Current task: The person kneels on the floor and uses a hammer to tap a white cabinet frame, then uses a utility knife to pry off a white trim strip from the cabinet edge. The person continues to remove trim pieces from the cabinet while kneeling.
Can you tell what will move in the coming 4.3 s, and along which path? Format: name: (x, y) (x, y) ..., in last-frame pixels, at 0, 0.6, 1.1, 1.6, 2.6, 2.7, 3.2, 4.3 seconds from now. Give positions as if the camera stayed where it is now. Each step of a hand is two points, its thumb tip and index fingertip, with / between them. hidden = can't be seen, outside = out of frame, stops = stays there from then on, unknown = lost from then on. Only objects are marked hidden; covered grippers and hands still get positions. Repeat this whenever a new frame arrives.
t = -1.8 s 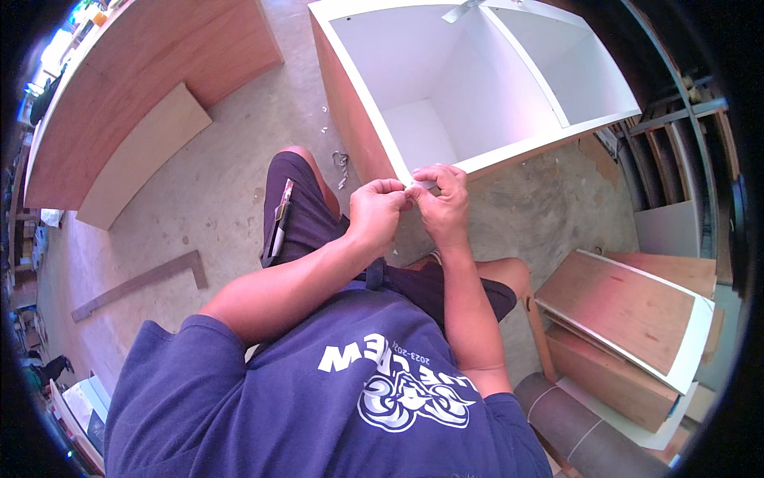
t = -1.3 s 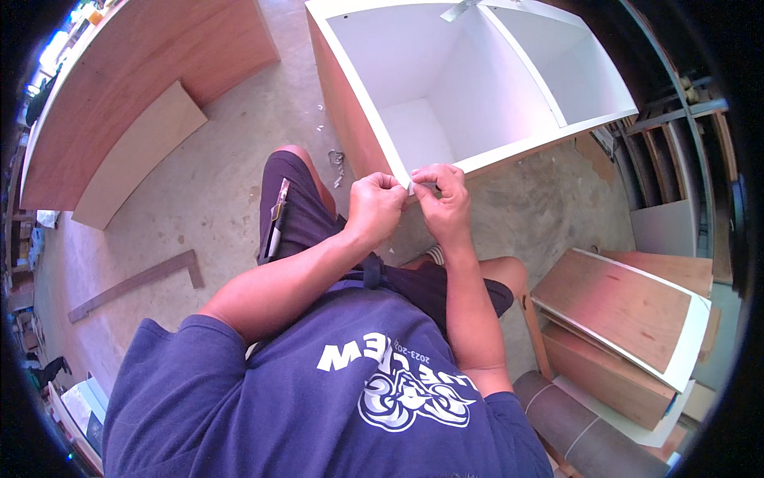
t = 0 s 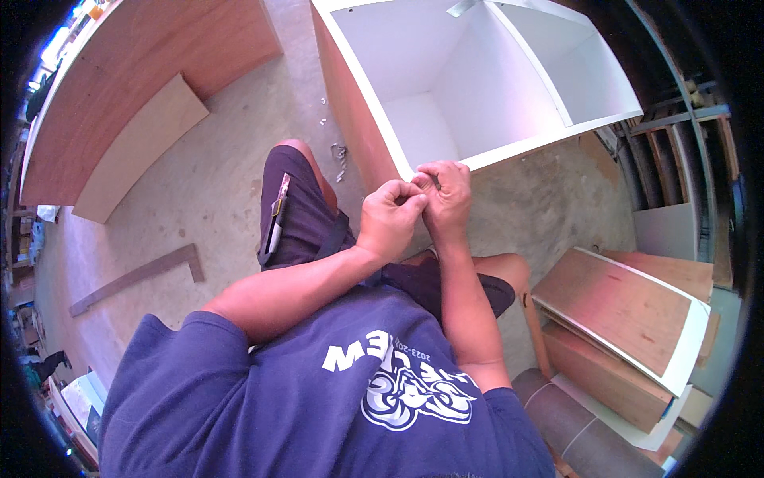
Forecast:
small white scrap of trim tape: hidden (412, 186) (409, 189) (407, 192) hidden hidden (360, 180) (387, 243)
left hand: (420, 197)/(417, 197) (408, 201)/(405, 185) (411, 187)/(406, 186) (384, 202)/(382, 199) (408, 189)/(401, 195) (407, 189)/(400, 195) (368, 205)/(367, 207) (368, 233)/(370, 223)
right hand: (416, 173)/(424, 170) (411, 171)/(422, 168) (411, 171)/(424, 168) (410, 173)/(423, 169) (480, 226)/(482, 213) (488, 229)/(491, 216) (501, 273)/(499, 271) (396, 240)/(394, 233)

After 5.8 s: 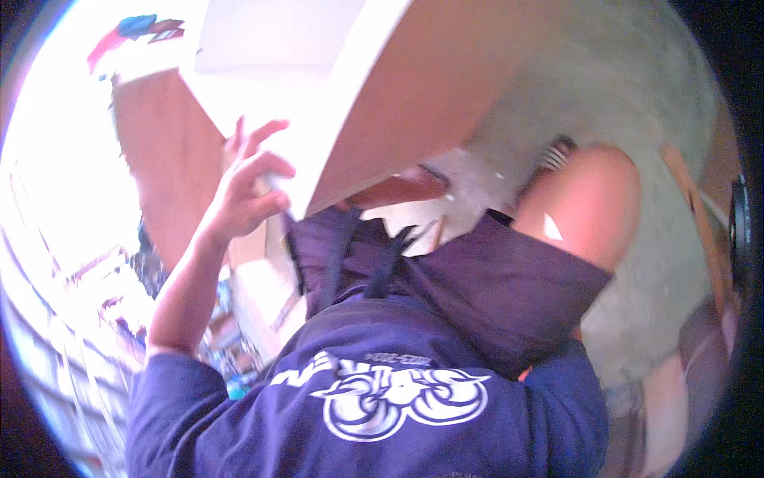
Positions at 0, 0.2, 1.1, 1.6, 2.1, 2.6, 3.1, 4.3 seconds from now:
claw hammer: hidden hidden (541, 351) (406, 215) (405, 223) (345, 232) (307, 196) (309, 170)
left hand: (293, 202)/(283, 173) (304, 205)/(299, 173) (317, 163)/(319, 152) (324, 163)/(324, 152) (325, 166)/(325, 153) (324, 167)/(328, 150) (324, 169)/(328, 145) (328, 169)/(330, 137)
right hand: (539, 242)/(550, 248) (552, 243)/(562, 249) (528, 420)/(522, 324) (384, 230)/(410, 206) (384, 235)/(404, 203) (331, 258)/(361, 223) (310, 220)/(315, 186) (312, 200)/(320, 157)

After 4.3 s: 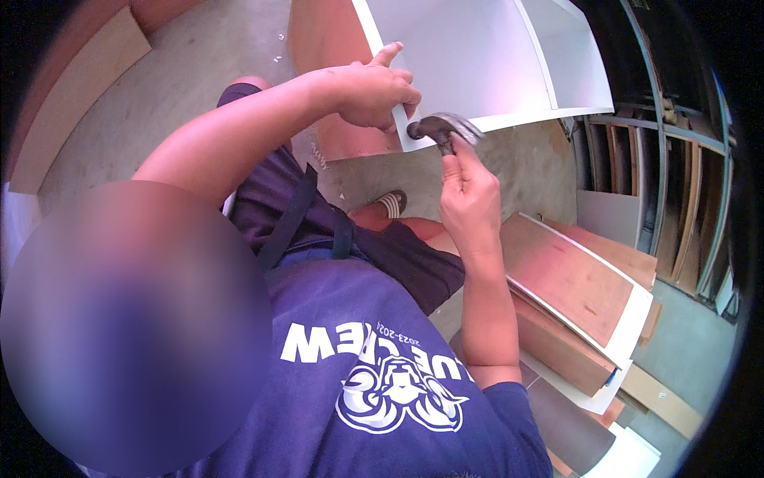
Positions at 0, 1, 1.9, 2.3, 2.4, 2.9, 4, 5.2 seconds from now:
claw hammer: (444, 135) (438, 145) (461, 148) (496, 182) (496, 196) (451, 271) (450, 264) (428, 145)
left hand: (381, 126)/(402, 112) (383, 126)/(404, 110) (382, 126)/(392, 111) (391, 134)/(380, 115) (389, 131)/(381, 111) (402, 97)/(387, 93) (391, 127)/(389, 112) (384, 116)/(387, 107)
right hand: (448, 153)/(452, 136) (446, 164)/(447, 144) (464, 163)/(467, 146) (492, 198)/(497, 181) (488, 209)/(489, 194) (454, 259)/(447, 259) (451, 254)/(444, 259) (430, 172)/(437, 153)

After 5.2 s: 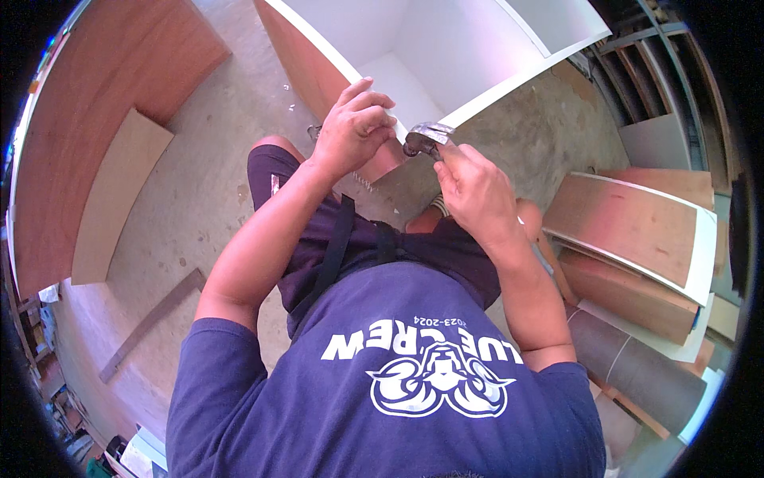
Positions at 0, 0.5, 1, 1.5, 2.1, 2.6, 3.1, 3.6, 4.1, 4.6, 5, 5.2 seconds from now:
claw hammer: (432, 143) (552, 216) (503, 249) (506, 250) (515, 246) (588, 76) (565, 57) (569, 58) (569, 59) (569, 51) (561, 48) (561, 46)
left hand: (390, 131)/(388, 123) (408, 140)/(393, 130) (391, 161)/(382, 132) (324, 128)/(296, 86) (299, 227)/(245, 196) (308, 231)/(256, 195) stops
right hand: (443, 167)/(443, 148) (546, 219)/(551, 209) (500, 253)/(507, 251) (500, 253)/(507, 251) (507, 248)/(511, 243) (584, 83)/(582, 75) (566, 58)/(566, 52) (565, 61)/(569, 56) (568, 62)/(567, 58) (566, 56)/(568, 50) (561, 50)/(564, 44) (560, 49)/(564, 43)

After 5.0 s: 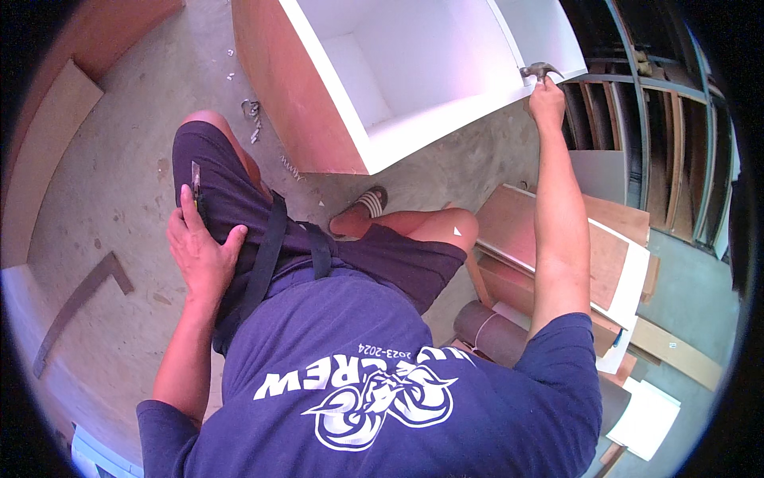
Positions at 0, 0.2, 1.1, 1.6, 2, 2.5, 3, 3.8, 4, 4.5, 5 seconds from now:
claw hammer: (541, 78) (541, 76) (538, 60) (538, 52) (535, 46) (534, 38) (529, 30) (524, 22) (522, 18) (516, 7) outside
right hand: (541, 80)/(544, 75) (540, 79)/(544, 74) (536, 62)/(535, 60) (534, 55)/(534, 53) (533, 49)/(532, 47) (528, 42)/(526, 41) (525, 33)/(524, 31) (523, 25)/(523, 24) (521, 21)/(520, 18) (516, 8)/(516, 8) outside/(512, 1)

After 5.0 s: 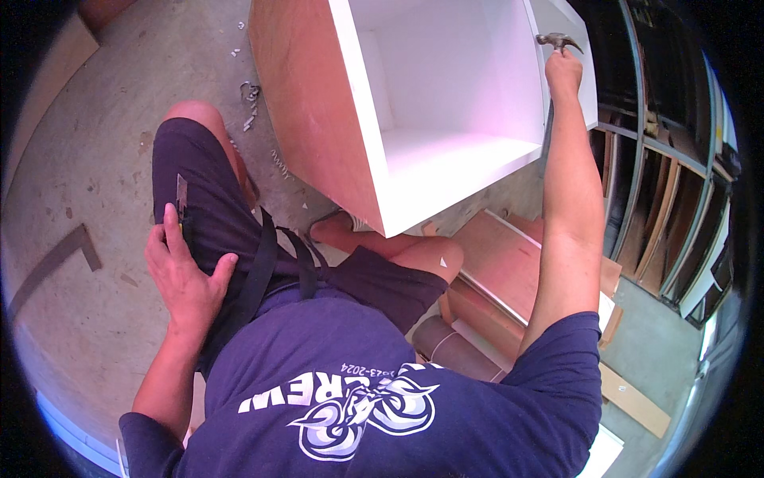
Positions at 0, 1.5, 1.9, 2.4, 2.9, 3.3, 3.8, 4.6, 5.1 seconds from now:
claw hammer: (559, 48) (554, 23) (553, 15) (549, 6) outside outside outside (581, 42) (458, 285)
left hand: (224, 257)/(167, 203) (226, 263)/(164, 212) (227, 264)/(164, 214) (225, 266)/(162, 216) (224, 269)/(157, 222) (225, 270)/(157, 224) (226, 269)/(159, 223) (224, 262)/(158, 214) (217, 252)/(152, 209)
right hand: (556, 48)/(555, 47) (552, 23)/(550, 21) (550, 17)/(550, 16) (549, 8)/(547, 8) outside outside outside (578, 30)/(575, 28) (472, 263)/(464, 263)

